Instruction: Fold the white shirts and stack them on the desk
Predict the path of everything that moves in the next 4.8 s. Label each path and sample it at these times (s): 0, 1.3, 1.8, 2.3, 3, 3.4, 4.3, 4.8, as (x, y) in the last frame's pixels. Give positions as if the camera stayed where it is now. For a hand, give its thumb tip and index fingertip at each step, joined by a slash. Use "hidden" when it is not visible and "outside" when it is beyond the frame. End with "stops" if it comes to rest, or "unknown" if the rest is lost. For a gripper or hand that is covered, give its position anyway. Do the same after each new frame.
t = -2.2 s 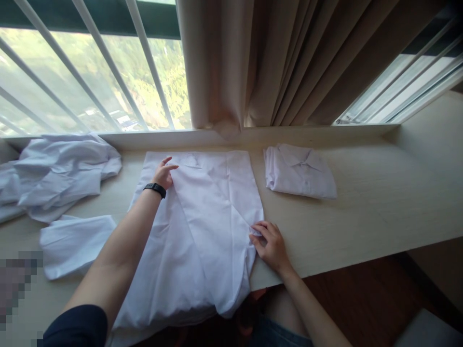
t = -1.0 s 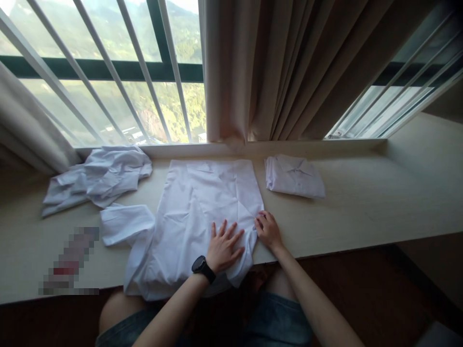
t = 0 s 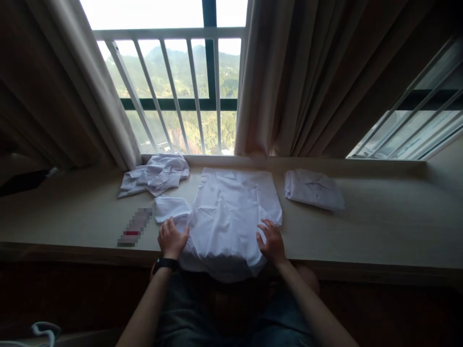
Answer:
white long-sleeved shirt: (230, 220) (227, 226) (228, 227) (229, 229) (225, 235) (232, 231) (235, 225) (236, 222)
left hand: (186, 226)/(173, 219) (155, 209)/(153, 208) (103, 210)/(94, 208) (72, 228)/(75, 227) (74, 195)/(75, 189) (209, 238)/(215, 221) (227, 266)/(227, 246) (204, 226)/(202, 222)
right hand: (259, 234)/(257, 226) (252, 252)/(246, 241) (252, 253)/(246, 241) (252, 253)/(246, 241) (246, 251)/(242, 242) (195, 219)/(198, 215) (258, 151)/(254, 151) (262, 157)/(260, 159)

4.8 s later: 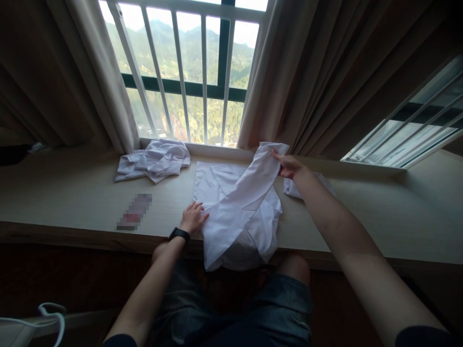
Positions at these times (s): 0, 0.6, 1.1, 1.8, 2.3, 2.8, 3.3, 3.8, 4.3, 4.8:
white long-sleeved shirt: (237, 212) (235, 212) (233, 216) (234, 219) (235, 217) (234, 221) (234, 220) (234, 206) (237, 209) (236, 221)
left hand: (207, 214)/(205, 210) (209, 212)/(205, 212) (210, 213)/(205, 212) (210, 212)/(205, 211) (209, 212)/(206, 210) (209, 213)/(206, 210) (209, 212)/(206, 210) (210, 213)/(205, 210) (203, 224)/(194, 223) (219, 253)/(214, 255)
right hand: (273, 150)/(271, 152) (252, 154)/(253, 155) (245, 164)/(245, 165) (247, 162)/(247, 158) (231, 165)/(232, 163) (248, 169)/(251, 168) (247, 162)/(247, 161) (280, 214)/(289, 214) (274, 243)/(273, 245) (270, 254)/(273, 258)

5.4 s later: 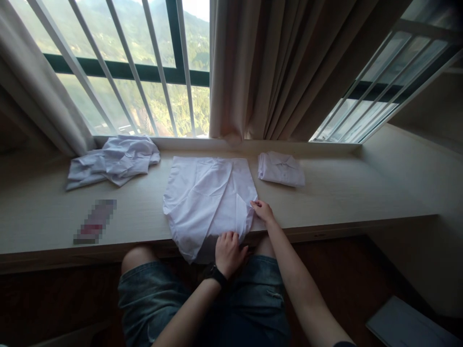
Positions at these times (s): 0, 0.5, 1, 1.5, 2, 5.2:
white long-sleeved shirt: (210, 207) (208, 205) (206, 204) (200, 205) (197, 210) (197, 207)
left hand: (243, 245)/(238, 240) (240, 235)/(242, 232) (234, 230)/(237, 217) (219, 232)/(221, 215) (208, 226)/(207, 219) (208, 232)/(209, 230)
right hand: (252, 202)/(253, 205) (248, 192)/(249, 191) unknown

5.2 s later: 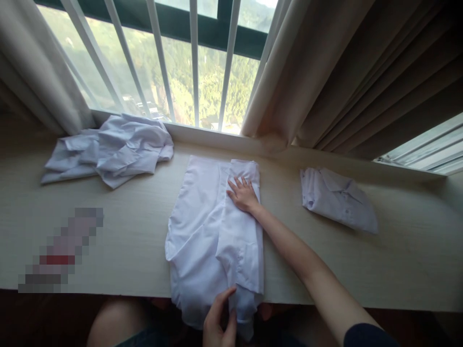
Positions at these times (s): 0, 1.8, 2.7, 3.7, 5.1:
white long-sleeved shirt: (216, 241) (256, 281) (231, 251) (237, 263) (226, 254)
left hand: (235, 307)/(234, 293) outside (143, 201)/(144, 199) (196, 290)/(205, 286) (231, 313)/(248, 290)
right hand: (228, 191)/(229, 181) (278, 248)/(280, 232) (293, 270)/(295, 254) (369, 317)/(358, 307) (337, 339)/(326, 328)

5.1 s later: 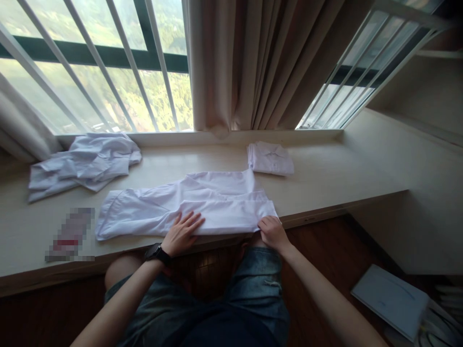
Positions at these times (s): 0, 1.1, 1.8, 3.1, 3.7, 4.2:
left hand: (199, 235)/(206, 219) (179, 230)/(189, 225) (177, 238)/(181, 223) (225, 207)/(229, 198) (224, 208)/(228, 198) (221, 207)/(219, 208)
right hand: (263, 230)/(258, 228) (272, 218)/(266, 216) (268, 198)/(270, 196) (251, 173)/(252, 175) (255, 167)/(257, 163) (272, 204)/(272, 204)

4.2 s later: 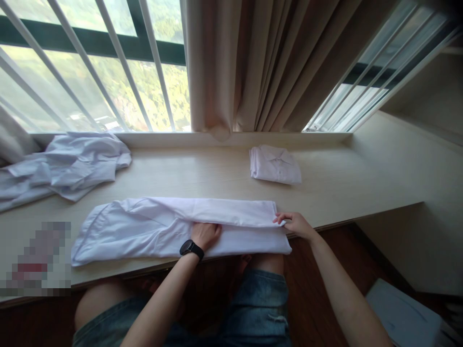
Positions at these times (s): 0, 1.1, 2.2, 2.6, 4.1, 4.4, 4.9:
white long-sleeved shirt: (182, 227) (198, 236) (197, 234) (196, 236) (184, 227) stops
left hand: (220, 224)/(218, 223) (160, 221)/(159, 209) (152, 212)/(153, 214) (145, 206)/(146, 201) (164, 231)/(172, 220) (174, 237)/(180, 221) (191, 232)/(197, 220)
right hand: (279, 223)/(279, 223) (179, 227)/(170, 214) (174, 203)/(174, 198) (168, 215)/(161, 212) (278, 234)/(269, 225) (277, 237)/(272, 232) (268, 233)/(270, 231)

